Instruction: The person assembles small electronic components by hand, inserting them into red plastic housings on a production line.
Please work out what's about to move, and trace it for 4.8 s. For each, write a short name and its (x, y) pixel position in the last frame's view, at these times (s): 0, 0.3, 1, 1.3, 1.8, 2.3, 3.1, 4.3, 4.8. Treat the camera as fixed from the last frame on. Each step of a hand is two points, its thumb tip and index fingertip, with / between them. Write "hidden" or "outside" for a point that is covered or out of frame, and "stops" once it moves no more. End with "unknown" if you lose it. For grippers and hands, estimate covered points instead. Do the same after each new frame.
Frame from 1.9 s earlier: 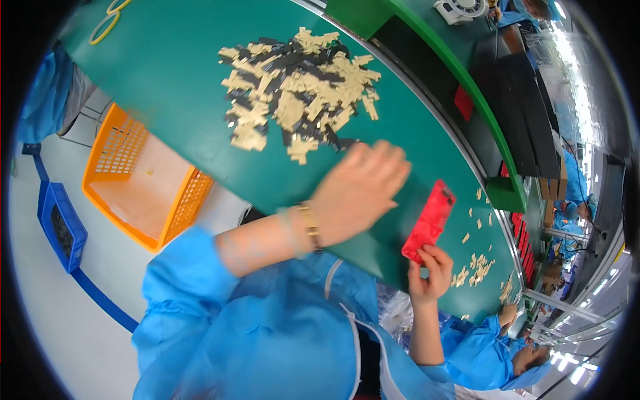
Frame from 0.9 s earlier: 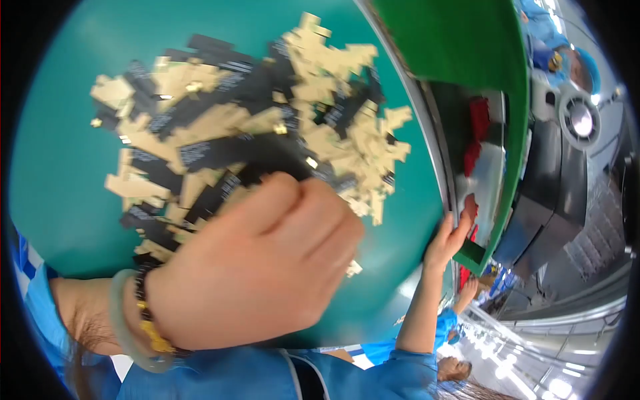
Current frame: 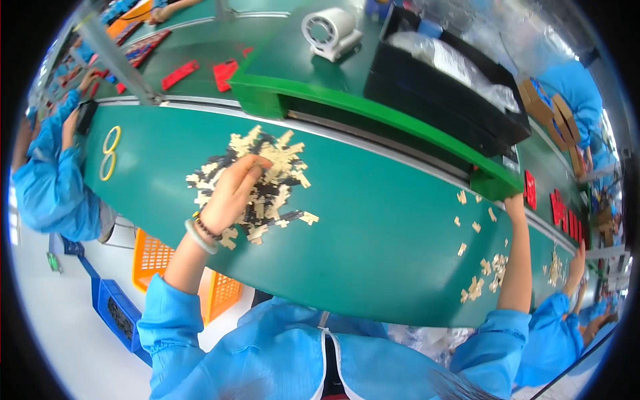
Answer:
red plastic housing: hidden hidden (415, 256) (347, 256) stops
black adhesive component strip: hidden hidden (327, 218) (336, 250) (366, 240) (368, 272) (347, 256) (342, 233) (346, 229)
left hand: (258, 169)/(267, 164) (248, 174)/(254, 175) (317, 225)/(320, 224) (324, 253)/(326, 251) (351, 251)/(359, 248) (353, 304)/(356, 300) (343, 264)/(351, 253) (339, 275)/(347, 257) (341, 271)/(347, 246)
right hand: (502, 192)/(502, 180) (491, 181)/(491, 172) (404, 292)/(409, 287) (350, 271)/(356, 256) (366, 245)/(371, 240) (380, 272)/(378, 266) (397, 288)/(405, 278) (349, 229)/(353, 232) (358, 242)/(360, 233)

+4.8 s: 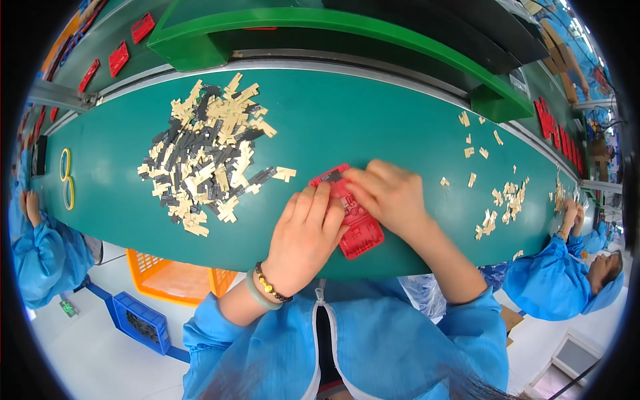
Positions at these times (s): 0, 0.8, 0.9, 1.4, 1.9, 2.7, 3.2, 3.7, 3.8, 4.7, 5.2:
red plastic housing: (347, 211) (335, 221) (337, 219) (335, 216) hidden hidden hidden hidden hidden hidden hidden
red plastic housing: hidden hidden hidden hidden hidden (516, 129) (363, 189) stops
black adhesive component strip: hidden hidden hidden hidden hidden hidden (240, 147) (314, 187) (332, 190) (370, 230) (376, 239)
left hand: (338, 228)/(339, 199) (325, 206)/(331, 176) (327, 209)/(334, 177) (325, 202)/(336, 172) (222, 162)/(207, 129) (176, 143)/(177, 129) (240, 158)/(239, 149) (304, 197)/(302, 175) (317, 198)/(318, 178) (362, 236)/(366, 227) (368, 244)/(371, 241)
right hand: (351, 190)/(351, 178) (348, 261)/(346, 244) (351, 263)/(348, 248) (349, 261)/(345, 245) (401, 75)/(405, 61) (505, 137)/(512, 135) (354, 223)/(353, 210) (325, 190)/(328, 183) (332, 191)/(336, 184) (374, 224)/(369, 217) (380, 242)/(377, 229)

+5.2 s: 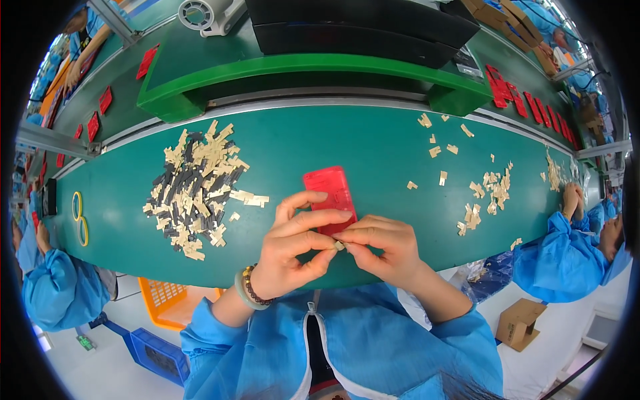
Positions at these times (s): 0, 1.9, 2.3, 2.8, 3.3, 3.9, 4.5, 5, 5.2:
black adhesive component strip: (339, 245) (323, 200) (314, 162) (325, 175) (325, 176) (328, 176) (325, 177) (330, 175) hidden
left hand: (333, 251)/(333, 247) (314, 214)/(328, 193) (286, 186)/(285, 157) (335, 225)/(330, 200) (335, 224)/(332, 199) (333, 224)/(330, 202) (333, 222)/(329, 200) (334, 212)/(333, 184) (337, 199)/(334, 173)
right hand: (345, 248)/(339, 236) (414, 193)/(418, 181) (338, 169)/(345, 163) (336, 173)/(341, 170) (333, 174)/(341, 174) (337, 173)/(343, 172) (332, 176)/(339, 175) (354, 188)/(351, 174) (350, 241)/(348, 224)

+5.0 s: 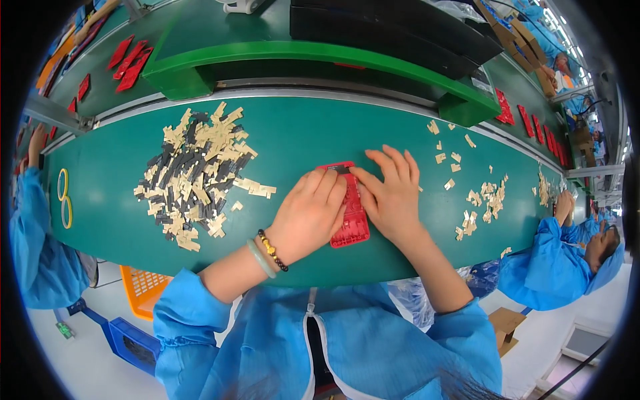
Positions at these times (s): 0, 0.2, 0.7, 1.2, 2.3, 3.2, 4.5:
red plastic housing: (345, 204) (343, 206) (373, 118) hidden hidden hidden hidden
black adhesive component strip: hidden hidden hidden hidden (329, 177) (351, 200) (327, 189)
left hand: (340, 208)/(342, 180) (343, 195)/(343, 169) (244, 200)/(249, 163) (212, 181)/(214, 176) (332, 176)/(336, 138) (340, 217)/(341, 209) (332, 238)/(329, 209)
right hand: (361, 186)/(360, 172) (353, 238)/(354, 221) (363, 167)/(369, 148) (476, 132)/(472, 125) (330, 177)/(326, 163) (395, 168)/(397, 163) (331, 185)/(334, 188)

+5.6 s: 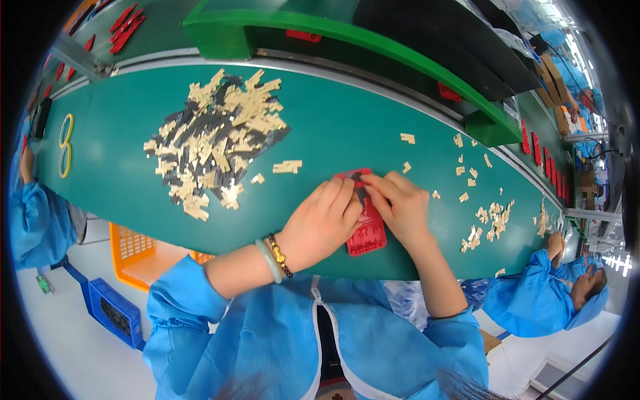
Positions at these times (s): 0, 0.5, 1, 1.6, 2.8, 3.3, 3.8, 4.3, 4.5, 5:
red plastic housing: (361, 212) (365, 234) (367, 85) hidden hidden hidden hidden hidden hidden hidden
red plastic housing: hidden hidden hidden (348, 160) (360, 175) (360, 175) (365, 181) (353, 178) stops
black adhesive component strip: (287, 167) (287, 167) (287, 167) (295, 172) (382, 199) (380, 196) (367, 157) (340, 143) stops
left hand: (354, 221)/(353, 199) (361, 199)/(357, 190) (285, 162)/(286, 143) (289, 173)/(292, 166) (365, 199)/(370, 187) (364, 205)/(377, 191) (350, 169)/(371, 151) (317, 145)/(334, 114) (341, 188)/(344, 164) (336, 196)/(341, 166)
right hand: (371, 190)/(368, 181) (364, 256)/(368, 235) (376, 127)/(377, 107) (363, 206)/(357, 188) (390, 184)/(398, 172) (372, 205)/(388, 193) (371, 173)/(372, 159) (350, 149)/(358, 143) (352, 144)/(357, 142) (349, 143)/(356, 142)

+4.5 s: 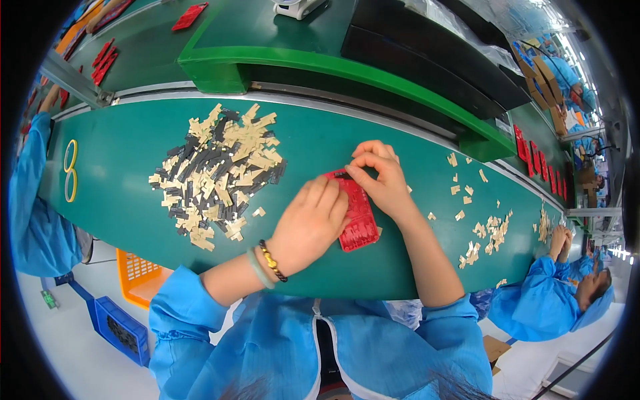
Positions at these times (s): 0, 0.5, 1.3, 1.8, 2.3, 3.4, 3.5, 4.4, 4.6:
left hand: (340, 215)/(342, 193) (336, 223)/(339, 194) (337, 222)/(340, 198) (334, 222)/(338, 199) (337, 220)/(340, 197) (349, 194)/(349, 177) (349, 193)/(349, 176) (256, 155)/(258, 142) (244, 159)/(246, 148)
right hand: (349, 172)/(354, 169) (347, 170)/(353, 169) (348, 170)/(353, 168) (345, 174)/(350, 175) (342, 176)/(348, 177) (365, 203)/(366, 190) (357, 243)/(363, 223) (318, 79)/(321, 47) (403, 85)/(409, 75)

